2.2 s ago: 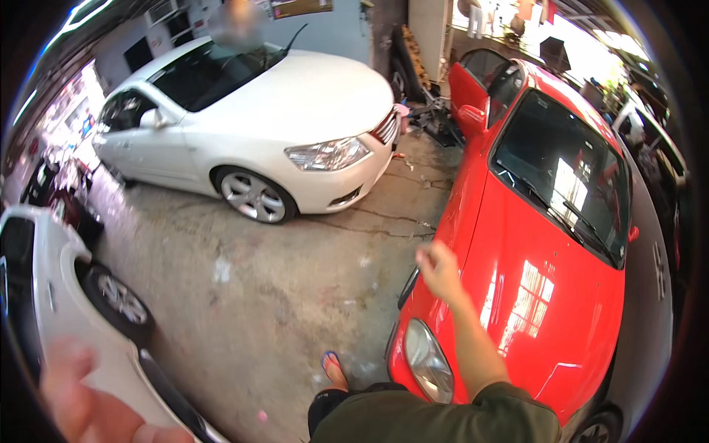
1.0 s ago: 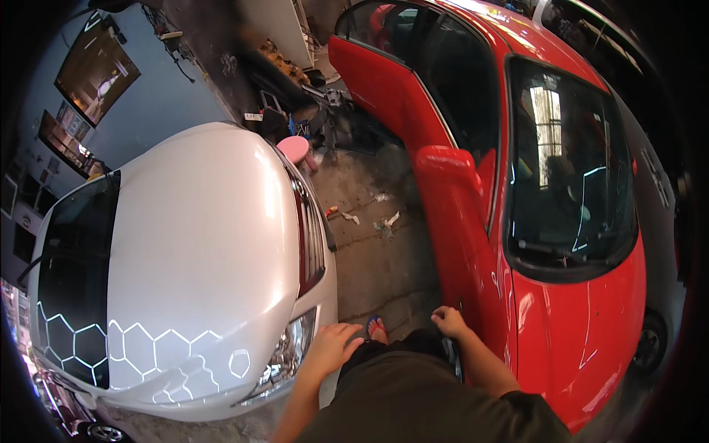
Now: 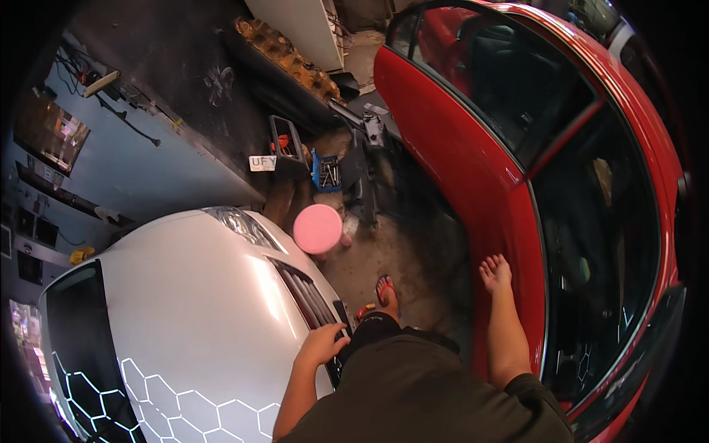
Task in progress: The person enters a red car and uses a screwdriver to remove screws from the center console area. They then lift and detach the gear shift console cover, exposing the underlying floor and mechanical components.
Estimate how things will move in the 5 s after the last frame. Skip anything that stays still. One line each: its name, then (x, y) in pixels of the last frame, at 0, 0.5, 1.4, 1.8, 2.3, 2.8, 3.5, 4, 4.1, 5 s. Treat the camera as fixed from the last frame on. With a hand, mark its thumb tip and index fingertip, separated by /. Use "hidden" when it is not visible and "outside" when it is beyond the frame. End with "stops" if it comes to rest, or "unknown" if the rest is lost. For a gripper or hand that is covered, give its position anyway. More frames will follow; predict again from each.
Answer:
red car front passenger door: (532, 282) (532, 282) (509, 311) (449, 336) (441, 312) (441, 313) (423, 339) (431, 343) (425, 323) (382, 296)
left hand: (348, 334)/(343, 322) (310, 234)/(305, 234) (352, 96)/(353, 96) (459, 41)/(474, 46) (418, 28)/(412, 46) (347, 55)/(358, 61) (305, 70)/(322, 76) (378, 79)/(386, 106) (381, 85)/(395, 110) (366, 75)/(328, 119)
right hand: (501, 250)/(493, 251) (529, 254)/(507, 255) (493, 286)/(481, 276) (417, 316)/(418, 305) (392, 317)/(395, 305) (365, 311)/(369, 304) (332, 311)/(335, 310) (340, 300)/(343, 301) (335, 291)/(338, 293) (354, 178)/(359, 179)

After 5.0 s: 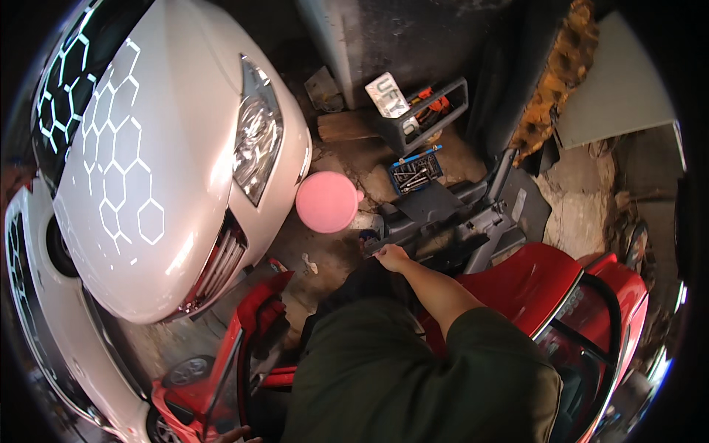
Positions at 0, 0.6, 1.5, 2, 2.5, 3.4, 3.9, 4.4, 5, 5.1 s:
red car front passenger door: (244, 349) (234, 371) stops
black-handled screwdriver: hidden hidden hidden hidden hidden (370, 201) (259, 286) (276, 325) (314, 342) (305, 349)
left hand: outside/(252, 436) (232, 315)/(224, 298) (311, 43)/(324, 23) outside outside (340, 270)/(330, 259) (345, 272)/(332, 272) (315, 386)/(317, 385) (345, 425)/(345, 428) (347, 425)/(347, 427)
right hand: (377, 255)/(381, 256) (413, 293)/(415, 295) (414, 189)/(415, 196) (407, 125)/(414, 125) (407, 124)/(414, 125) (366, 207)/(376, 218) (250, 305)/(248, 301) (273, 340)/(264, 340) (315, 340)/(313, 339) (312, 345)/(310, 345)

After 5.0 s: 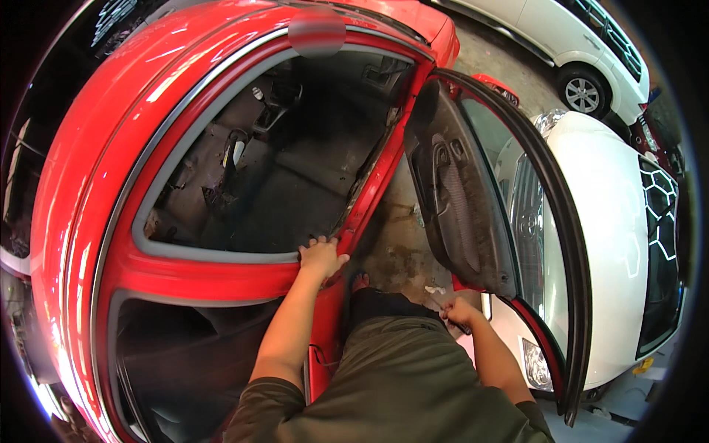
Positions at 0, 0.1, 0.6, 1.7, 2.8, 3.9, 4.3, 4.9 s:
black-handled screwdriver: (443, 310) (441, 293) (390, 225) (352, 166) (366, 163) (369, 166) (362, 164) (361, 171)
left hand: (348, 258)/(334, 240) (346, 259)/(332, 243) (321, 266)/(309, 249) (326, 300)/(307, 289) (248, 148)/(243, 155) (244, 154)/(238, 156) (242, 153)/(238, 156) (223, 141)/(230, 154)
right hand: (445, 314)/(446, 312) (442, 305)/(442, 302) (386, 224)/(388, 223) (351, 168)/(354, 166) (364, 165)/(367, 165) (363, 169)/(369, 168) (356, 167)/(367, 164) (359, 171)/(368, 172)

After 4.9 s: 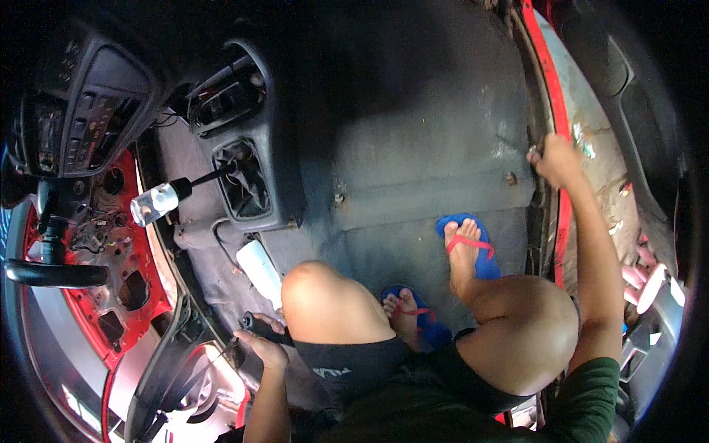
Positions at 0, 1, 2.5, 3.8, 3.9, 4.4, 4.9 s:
black-handled screwdriver: (536, 153) (360, 104) (359, 103) (359, 75) (360, 81) (352, 92) (365, 84)
left hand: (233, 332)/(266, 322) (289, 152)/(290, 132) (298, 142)/(289, 130) (297, 144)/(290, 138) (297, 143)/(289, 138) (301, 137)/(294, 136) (296, 143)/(288, 139)
right hand: (536, 156)/(548, 148) (369, 113)/(370, 108) (369, 106)/(370, 112) (370, 74)/(376, 72) (374, 68)/(383, 83) (377, 95)/(376, 84) (333, 88)/(332, 87)

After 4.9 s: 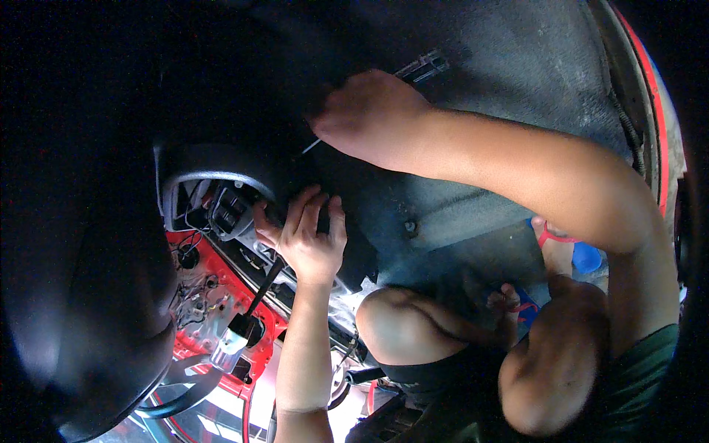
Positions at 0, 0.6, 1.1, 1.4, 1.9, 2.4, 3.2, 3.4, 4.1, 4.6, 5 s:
black-handled screwdriver: (377, 100) (374, 104) (388, 111) (395, 100) (349, 26) (283, 3) (273, 7) (274, 5) outside stops
right hand: (336, 131)/(336, 127) (330, 143)/(330, 143) (326, 150)/(318, 140) (411, 106)/(389, 88) outside outside outside outside outside outside outside

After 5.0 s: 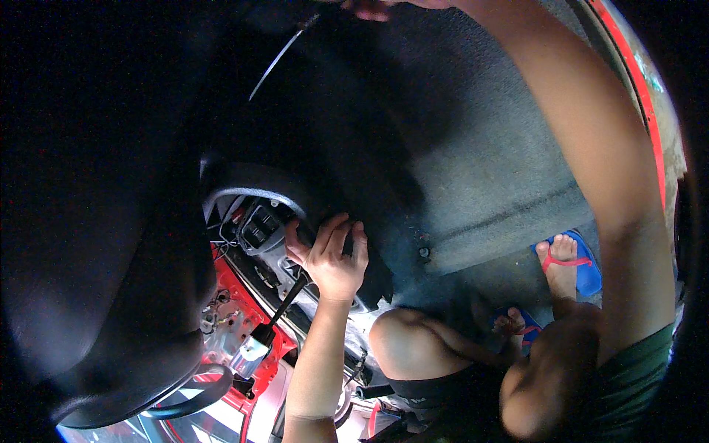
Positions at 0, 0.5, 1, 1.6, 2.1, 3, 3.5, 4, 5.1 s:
black-handled screwdriver: (307, 24) (309, 26) (292, 36) (304, 45) (248, 92) (386, 122) (425, 137) (423, 191) (423, 191)
left hand: (355, 227)/(349, 227) (356, 226)/(349, 227) (356, 226)/(349, 229) (361, 221)/(351, 219) (364, 215)/(353, 210) (363, 215)/(355, 211) (370, 214)/(360, 207) stops
right hand: outside (342, 3)/(364, 11) (341, 6)/(348, 0) (327, 45)/(323, 34) (293, 57)/(302, 43) (288, 74)/(287, 68) (387, 105)/(370, 91) (396, 123)/(377, 103) (565, 298)/(557, 248)

